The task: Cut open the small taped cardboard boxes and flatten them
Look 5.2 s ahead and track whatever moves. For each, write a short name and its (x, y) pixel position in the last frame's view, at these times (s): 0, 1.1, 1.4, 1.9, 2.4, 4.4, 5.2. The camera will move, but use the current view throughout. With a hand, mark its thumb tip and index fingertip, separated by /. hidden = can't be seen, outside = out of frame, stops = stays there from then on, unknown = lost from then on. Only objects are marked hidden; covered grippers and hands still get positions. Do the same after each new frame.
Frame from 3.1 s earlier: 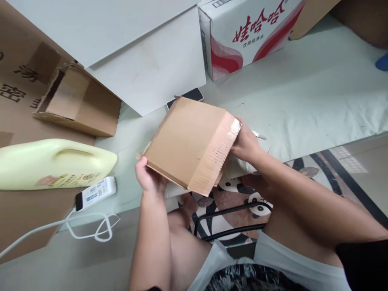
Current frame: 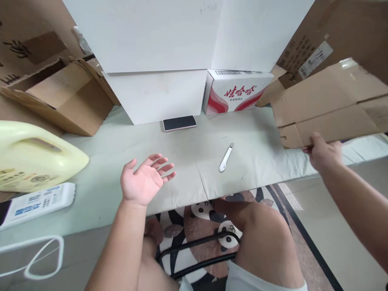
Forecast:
small brown cardboard box: (330, 105) (275, 91) stops
small taped cardboard box: (64, 97) (64, 97) (77, 99) (114, 122) (170, 176) (192, 160) (190, 160)
left hand: (138, 157)/(157, 157) (86, 172)/(110, 169) (73, 170)/(103, 167) (53, 187)/(69, 188) (97, 166)/(121, 166) (170, 163)/(164, 162) (172, 169)/(182, 154)
right hand: (306, 132)/(313, 138) (97, 135)/(87, 131) (51, 121)/(42, 119) (105, 126)/(102, 130) (200, 201)/(188, 212) (209, 177)/(199, 165) (220, 162)/(222, 158)

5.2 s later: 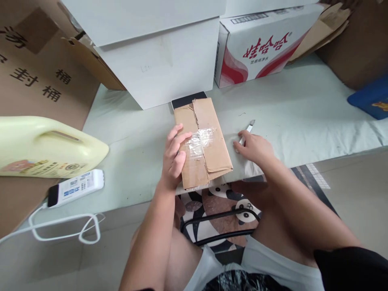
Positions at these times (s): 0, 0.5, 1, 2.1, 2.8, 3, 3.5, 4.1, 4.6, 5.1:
small taped cardboard box: (202, 142) (202, 142) (210, 144) (206, 145) (207, 145) (207, 146) (209, 146) (213, 146) stops
white utility knife: (246, 135) (249, 120) (271, 157) (248, 165) (258, 164) (256, 164) (262, 165) (265, 168) (280, 174) (311, 173)
left hand: (182, 153)/(193, 136) (181, 152)/(193, 135) (195, 160)/(199, 139) (194, 160)/(200, 140) (194, 160)/(199, 140) (194, 159)/(199, 140) (196, 160)/(201, 140) stops
right hand: (236, 142)/(238, 138) (246, 130)/(250, 117) (252, 155)/(241, 144) (232, 160)/(224, 158) (237, 156)/(229, 156) (237, 154)/(230, 155) (247, 158)/(234, 159) (250, 159)/(237, 162) (255, 161)/(239, 170) (299, 154)/(277, 155)

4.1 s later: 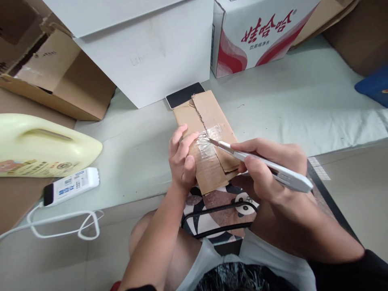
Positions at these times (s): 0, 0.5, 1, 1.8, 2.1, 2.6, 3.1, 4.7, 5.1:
small taped cardboard box: (207, 141) (207, 141) (207, 141) (199, 126) (196, 120) (206, 118) (198, 116) (175, 136) (173, 123)
white utility knife: (262, 164) (277, 170) (312, 170) (235, 128) stops
right hand: (245, 155)/(231, 158) (250, 157)/(234, 167) (299, 149)/(274, 151) (238, 139)/(228, 127) (227, 143)/(220, 134) (231, 137)/(225, 118) (220, 137)/(224, 128) (233, 135)/(231, 137) (240, 126)/(236, 128)

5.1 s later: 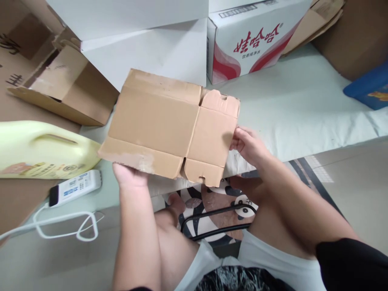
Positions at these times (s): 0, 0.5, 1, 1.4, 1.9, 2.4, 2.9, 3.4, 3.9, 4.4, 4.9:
small taped cardboard box: (173, 128) (179, 111) (185, 93) (225, 63) (269, 70) (290, 49) (308, 31) stops
left hand: (114, 141)/(128, 128) (150, 148)/(149, 148) (164, 158)/(172, 150) (188, 161)/(185, 151) (187, 161)/(184, 151) (185, 164)/(183, 153) (184, 164)/(182, 154) (188, 162)/(188, 156) (182, 240)/(188, 237) (209, 256)/(209, 258) (198, 246)/(198, 244)
right hand: (231, 130)/(229, 131) (231, 138)/(228, 136) (254, 126)/(234, 122) (301, 109)/(280, 102) (323, 101)/(307, 109) unknown

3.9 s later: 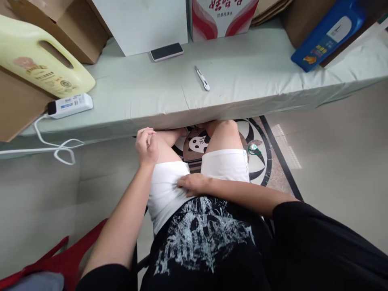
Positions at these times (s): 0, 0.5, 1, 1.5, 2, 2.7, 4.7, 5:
narrow taped cardboard box: (73, 31) (73, 31) (73, 31) (73, 31) (73, 31) (73, 31) outside (124, 57)
left hand: (151, 136)/(155, 136) (171, 158)/(172, 161) (164, 152)/(166, 155) (166, 149)/(166, 153) (153, 138)/(154, 138) (139, 127)/(137, 128) unknown
right hand: (188, 197)/(181, 189) (188, 195)/(190, 194) (181, 169)/(188, 170) (180, 170)/(180, 163) (183, 135)/(187, 141) (173, 89)/(182, 89) (164, 101)/(171, 106) (180, 73)/(179, 71)

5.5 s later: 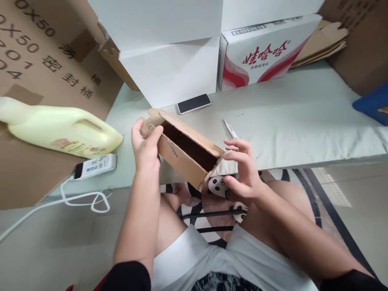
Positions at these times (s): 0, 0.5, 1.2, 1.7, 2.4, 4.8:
narrow taped cardboard box: (182, 150) (180, 156) (187, 146) (189, 151) (192, 150) (191, 138)
right hand: (224, 176)/(222, 158) (222, 170)/(212, 160) (220, 159)/(221, 138) (214, 165)/(210, 151) (225, 152)/(218, 136) (229, 162)/(223, 158)

